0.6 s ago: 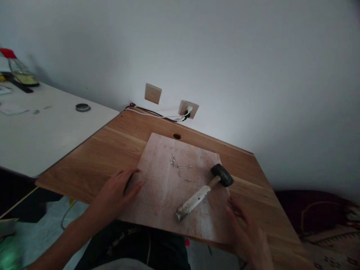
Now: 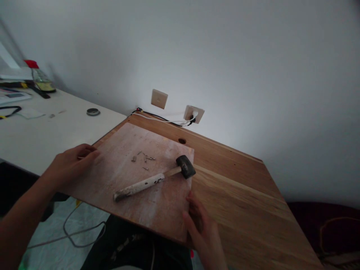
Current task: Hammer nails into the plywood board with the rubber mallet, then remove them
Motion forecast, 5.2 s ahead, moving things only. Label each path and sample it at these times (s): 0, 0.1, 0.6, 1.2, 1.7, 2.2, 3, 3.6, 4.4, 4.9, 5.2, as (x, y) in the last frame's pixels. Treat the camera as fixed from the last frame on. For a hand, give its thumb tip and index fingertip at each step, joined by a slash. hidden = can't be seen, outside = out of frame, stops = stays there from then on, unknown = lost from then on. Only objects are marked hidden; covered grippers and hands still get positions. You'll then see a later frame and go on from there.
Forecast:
plywood board: (137, 174) (130, 172) (125, 168) (178, 194) (187, 199) stops
rubber mallet with white handle: (161, 176) (161, 176) (161, 176) (161, 176) (161, 176) (230, 208) (265, 216) (262, 216) (264, 216) (264, 212) (264, 213)
left hand: (98, 150)/(96, 154) (91, 147)/(89, 152) (88, 145)/(83, 146) (133, 187)/(135, 181) (162, 179)/(165, 178) (175, 176)/(175, 178) (181, 166)/(187, 166) (215, 169)/(221, 170) (195, 159)/(191, 161) (184, 173)/(181, 176) (189, 179)/(185, 181)
right hand: (185, 212)/(185, 199) (178, 209)/(178, 196) (169, 204)/(168, 189) (233, 212)/(231, 211) (233, 208)/(230, 201) (222, 199)/(219, 201) (245, 204)/(240, 197) stops

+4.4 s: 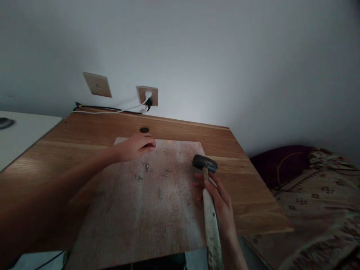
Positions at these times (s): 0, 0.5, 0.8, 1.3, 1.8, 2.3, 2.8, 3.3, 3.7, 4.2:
bunch of small metal nails: (150, 171) (150, 171) (150, 171) (150, 171) (150, 171) (158, 182) (159, 180) stops
small metal nail: hidden hidden hidden hidden hidden hidden hidden (180, 149) (190, 148) (189, 150)
left hand: (155, 148)/(152, 151) (145, 168)/(144, 171) (151, 172)/(149, 175) (137, 173)/(133, 181) (147, 178)/(144, 178) (155, 194)/(157, 179) (164, 190)/(164, 181) (179, 151)/(181, 151) (185, 149)/(191, 149) (184, 151)/(191, 151)

